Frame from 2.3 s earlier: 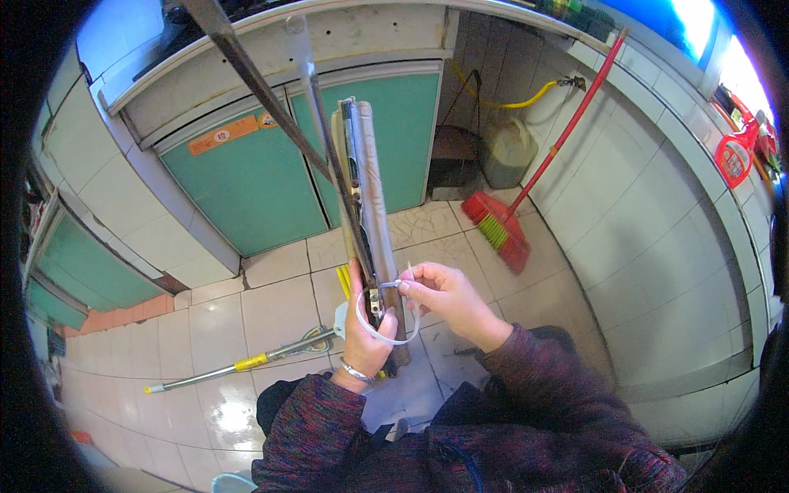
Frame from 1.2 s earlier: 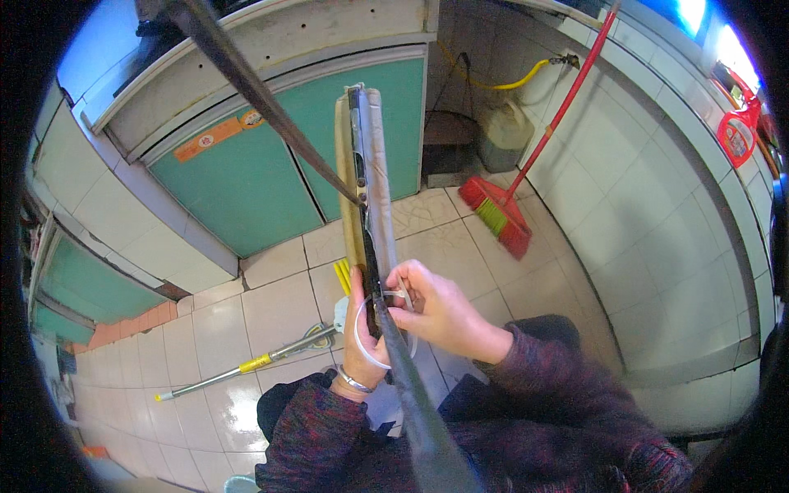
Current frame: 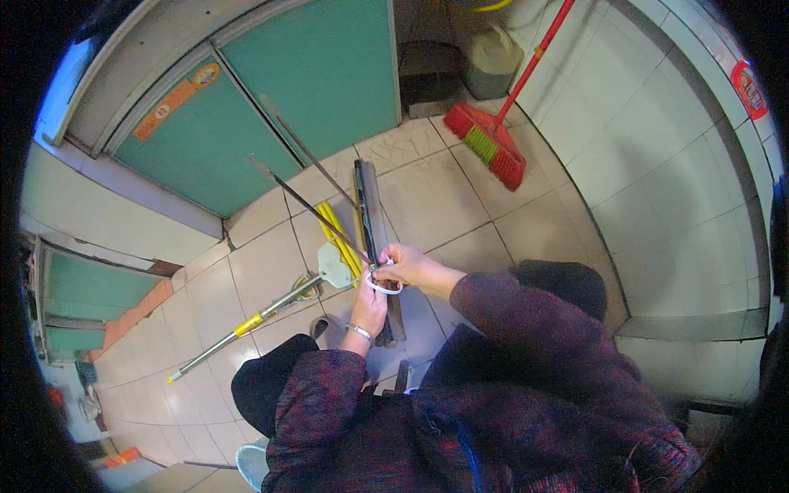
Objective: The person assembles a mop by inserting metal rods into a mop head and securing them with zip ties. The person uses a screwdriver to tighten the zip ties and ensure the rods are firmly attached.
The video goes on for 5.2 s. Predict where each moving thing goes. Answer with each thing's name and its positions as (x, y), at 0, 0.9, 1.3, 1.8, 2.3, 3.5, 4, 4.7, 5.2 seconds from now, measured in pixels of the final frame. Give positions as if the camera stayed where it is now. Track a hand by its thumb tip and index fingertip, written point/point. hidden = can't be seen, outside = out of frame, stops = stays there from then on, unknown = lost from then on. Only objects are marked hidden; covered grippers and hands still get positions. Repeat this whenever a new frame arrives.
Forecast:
worn sponge mop head with two metal rods: (375, 244) (402, 283) (403, 283) (402, 281) (400, 279) (399, 281) (400, 284) (400, 283) (401, 275)
white zip tie: (382, 290) (401, 304) (397, 303) (397, 275) (401, 267) (378, 257) (376, 256) (377, 258) (385, 262)
left hand: (382, 278)/(371, 257) (406, 302)/(394, 289) (399, 297)/(394, 289) (397, 294)/(391, 284) (393, 289)/(390, 280) (392, 285)/(391, 278) stops
right hand: (376, 275)/(381, 265) (399, 300)/(403, 300) (400, 299)/(404, 298) (415, 261)/(413, 284) (421, 261)/(420, 270) (399, 262)/(399, 268) (396, 264)/(397, 269) (396, 266)/(398, 265) (411, 280)/(418, 286)

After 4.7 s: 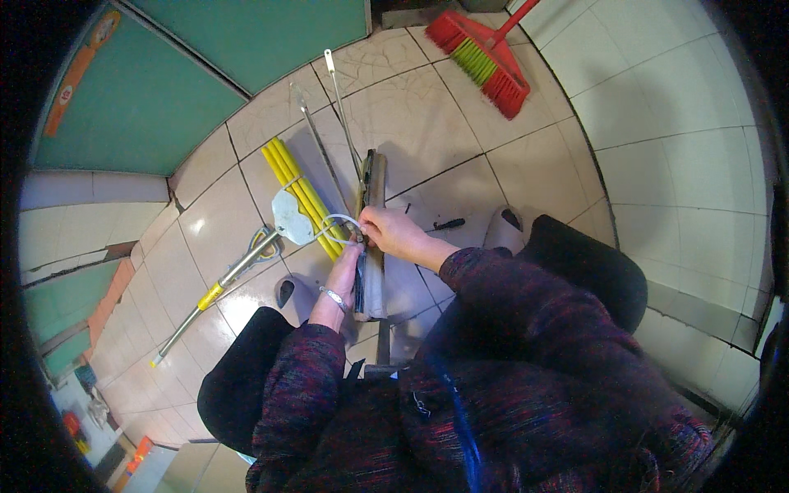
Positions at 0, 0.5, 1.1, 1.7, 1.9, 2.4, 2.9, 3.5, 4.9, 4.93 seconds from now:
worn sponge mop head with two metal rods: (370, 243) (371, 232) (371, 231) (370, 231) (371, 240) (374, 242) (368, 230) (380, 248) (382, 231) (382, 234)
white zip tie: (339, 217) (350, 218) (351, 210) (375, 231) (357, 232) (328, 224) (360, 223) hidden (371, 217) (366, 226)
left hand: (361, 246)/(364, 234) (360, 241)/(363, 232) (362, 243)/(363, 232) (361, 241)/(360, 226) (366, 240)/(366, 226) (372, 241)/(374, 234) (357, 235)/(360, 223) (377, 237)/(376, 224) (386, 237)/(378, 221) (389, 240)/(380, 224)
right hand: (364, 226)/(366, 224) (383, 240)/(392, 245) (389, 250)/(396, 247) (411, 232)/(418, 228) (361, 233)/(371, 242) (328, 219)/(331, 228) (370, 175)/(376, 189) (282, 178)/(285, 189) (371, 150)/(368, 169) (364, 152)/(361, 171)

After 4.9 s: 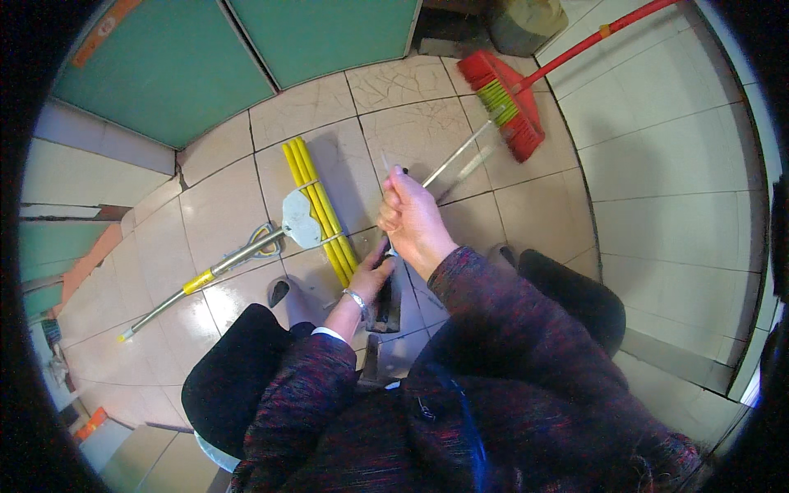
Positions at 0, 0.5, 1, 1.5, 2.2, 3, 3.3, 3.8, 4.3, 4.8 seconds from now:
worn sponge mop head with two metal rods: (387, 253) (377, 237) (387, 251) (390, 292) (369, 208) (297, 136) (347, 185) (383, 203) (347, 200) (321, 174)
white zip tie: (387, 242) (408, 223) (390, 224) (342, 201) (422, 204) (370, 279) (485, 263) (496, 198) (480, 237) (493, 277)
left hand: (394, 259)/(385, 242) (366, 239)/(373, 232) (381, 253)/(378, 240) (400, 252)/(385, 252) (379, 227)/(373, 226) (376, 234)/(322, 208) (395, 254)/(362, 232) (411, 267)/(390, 248) (390, 260)/(364, 243) (395, 261)/(339, 237)
right hand: (398, 171)/(392, 188) (442, 167)/(435, 178) (406, 164)/(390, 170) (354, 203)/(344, 210) (466, 146)/(461, 149) (433, 312)/(405, 269) (442, 261)/(408, 284) (517, 159)/(491, 215) (424, 264)/(401, 254) (392, 278)/(393, 251)

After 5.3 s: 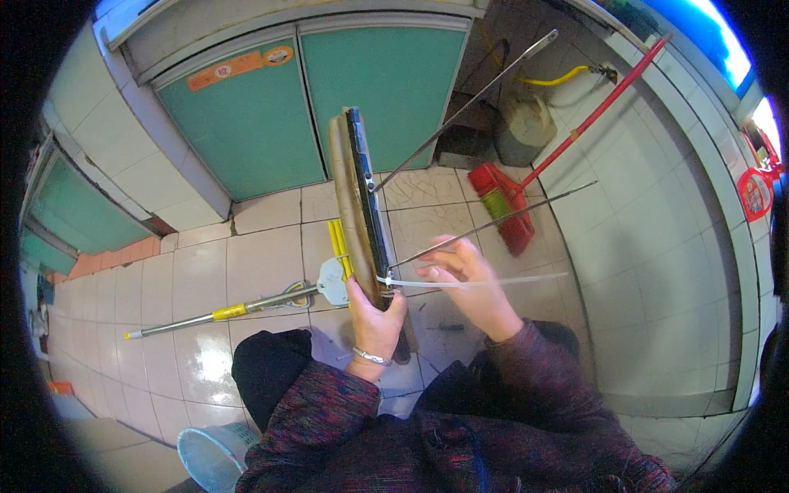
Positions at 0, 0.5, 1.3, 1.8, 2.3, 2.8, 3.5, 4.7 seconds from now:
worn sponge mop head with two metal rods: (366, 229) (394, 249) (400, 329) (400, 330) (401, 331) (399, 332) (398, 328) (398, 321)
white zip tie: (462, 283) (465, 311) (424, 297) (382, 315) (380, 300) (398, 295) (378, 324) (352, 309)
left hand: (398, 293)/(367, 272) (408, 303)/(388, 283) (400, 338)/(399, 339) (397, 326)/(403, 331) (402, 339)/(401, 338) (385, 328)/(386, 326) (382, 329)/(381, 329) (379, 321)/(379, 324)
right hand: (433, 271)/(431, 250) (419, 261)/(423, 262) (399, 326)/(394, 318) (397, 329)/(403, 314) (391, 326)/(409, 312) (391, 323)/(400, 317) (386, 322)/(407, 300) (393, 323)/(400, 305)

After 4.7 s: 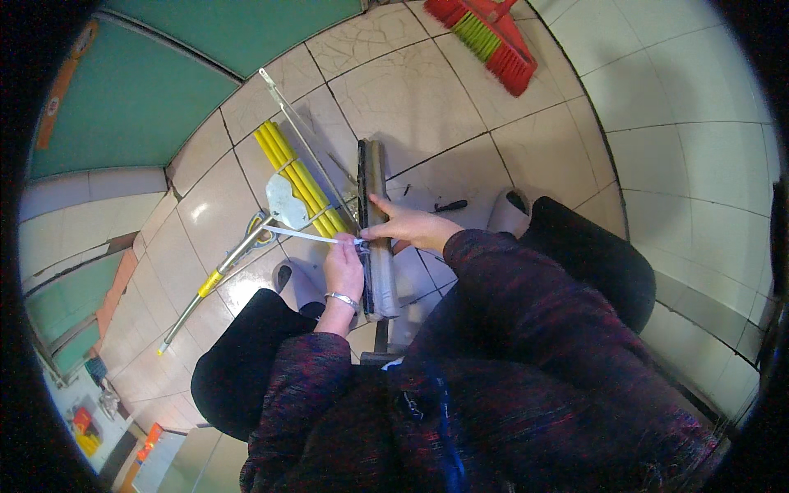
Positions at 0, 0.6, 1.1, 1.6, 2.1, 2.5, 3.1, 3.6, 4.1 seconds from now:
white zip tie: (311, 237) (311, 251) (316, 258) (325, 234) (308, 235) (314, 264) (310, 244) (318, 235) (322, 207)

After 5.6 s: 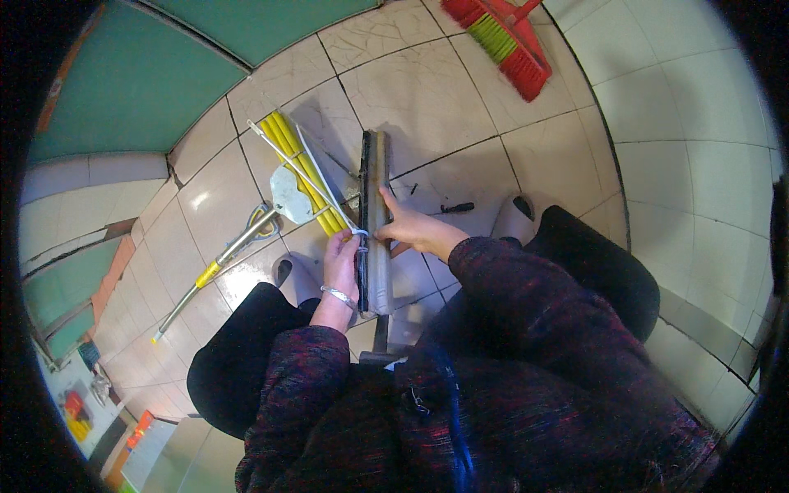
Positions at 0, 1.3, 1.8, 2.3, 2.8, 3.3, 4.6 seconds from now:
worn sponge mop head with two metal rods: (374, 222) (383, 259) (382, 248) (370, 228) (391, 275) (395, 270) (346, 216)
white zip tie: (324, 185) (310, 205) (300, 171) (338, 148) (307, 202) (278, 189) (289, 163)
left hand: (354, 236)/(355, 230) (362, 228)/(369, 224) (365, 224)/(377, 224) (369, 223)/(374, 223) (402, 236)/(394, 225) (403, 225)/(397, 217) (349, 209)/(339, 206)
right hand: (375, 238)/(384, 191) (316, 208)/(314, 210) (313, 187)/(306, 198) (349, 169)/(341, 180) (315, 213)/(310, 225) (296, 199)/(288, 211) (313, 190)/(306, 203)

